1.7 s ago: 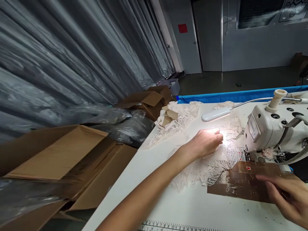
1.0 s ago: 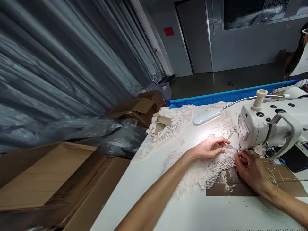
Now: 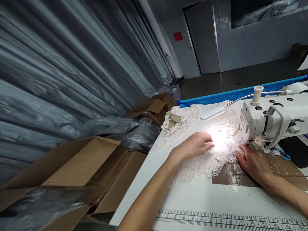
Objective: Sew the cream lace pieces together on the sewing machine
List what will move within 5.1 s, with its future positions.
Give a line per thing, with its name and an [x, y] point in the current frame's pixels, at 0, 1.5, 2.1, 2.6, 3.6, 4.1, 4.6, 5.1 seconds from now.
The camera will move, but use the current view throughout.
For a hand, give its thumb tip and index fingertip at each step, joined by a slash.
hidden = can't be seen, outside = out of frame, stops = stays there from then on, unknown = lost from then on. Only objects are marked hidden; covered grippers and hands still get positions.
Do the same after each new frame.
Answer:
cream lace piece: [222, 156] [212, 140] [211, 141] [211, 142] [218, 144] [219, 141] [220, 142] [219, 155]
left hand: [214, 145]/[211, 147] [201, 130]/[202, 131] [200, 130]/[201, 131] [201, 131]/[202, 132] [216, 149]/[223, 148] [214, 149]/[220, 154] [214, 149]/[218, 157] [219, 148]/[219, 150]

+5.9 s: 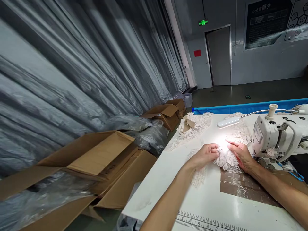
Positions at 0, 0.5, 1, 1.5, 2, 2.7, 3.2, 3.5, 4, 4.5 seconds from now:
cream lace piece: [227, 158] [220, 153] [224, 175] [230, 180] [238, 178] [234, 178] [235, 180] [235, 186] [240, 185] [242, 182]
left hand: [224, 158]/[222, 153] [222, 147]/[223, 146] [227, 160]/[225, 162] [229, 156]/[225, 159] [236, 173]/[233, 161] [232, 180]/[235, 164] [231, 179]/[235, 164] [228, 184]/[232, 164] [239, 159]/[240, 154] [243, 145]/[250, 146]

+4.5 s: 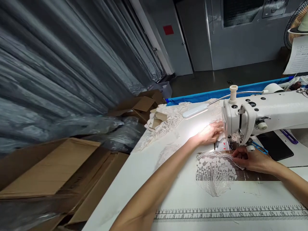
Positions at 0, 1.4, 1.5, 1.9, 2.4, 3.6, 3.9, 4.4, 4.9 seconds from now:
cream lace piece: [217, 168] [219, 161] [219, 161] [222, 161] stops
left hand: [218, 132]/[224, 133] [230, 163]/[230, 164] [230, 164]/[231, 165] [230, 161]/[232, 163] [228, 162]/[229, 163] [227, 163]/[230, 165] [227, 162]/[230, 165] [228, 162]/[230, 158] [228, 162]/[229, 156]
right hand: [232, 159]/[233, 161] [239, 157]/[236, 156] [240, 154]/[236, 155] [240, 158]/[233, 155] [239, 162]/[228, 156] [241, 161]/[231, 156] [243, 164]/[231, 161] [243, 169]/[229, 166] [242, 169]/[230, 167]

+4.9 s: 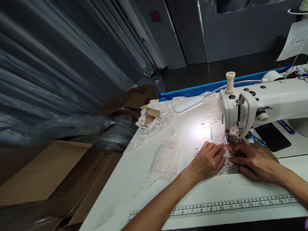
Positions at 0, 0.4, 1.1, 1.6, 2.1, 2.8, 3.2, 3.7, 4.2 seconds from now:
cream lace piece: [220, 158] [221, 158] [220, 151] [220, 150] [220, 148] [220, 146] [220, 143] [219, 139] [218, 134]
left hand: [226, 156]/[227, 151] [227, 157]/[227, 150] [223, 150]/[228, 144] [224, 149]/[227, 143] [224, 149]/[229, 144] [223, 150]/[228, 146] [225, 150]/[228, 146] [225, 146]/[226, 140] [225, 145]/[226, 147]
right hand: [240, 162]/[228, 161] [240, 163]/[228, 160] [239, 158]/[228, 153] [241, 157]/[228, 152] [238, 156]/[227, 152] [238, 156]/[227, 152] [237, 154]/[227, 150] [239, 150]/[232, 144] [241, 143]/[242, 147]

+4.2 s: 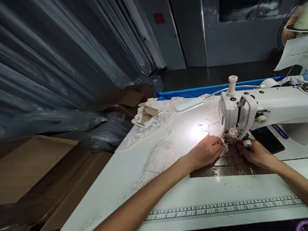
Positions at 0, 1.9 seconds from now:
right hand: [238, 146]/[239, 150] [236, 149]/[230, 147]

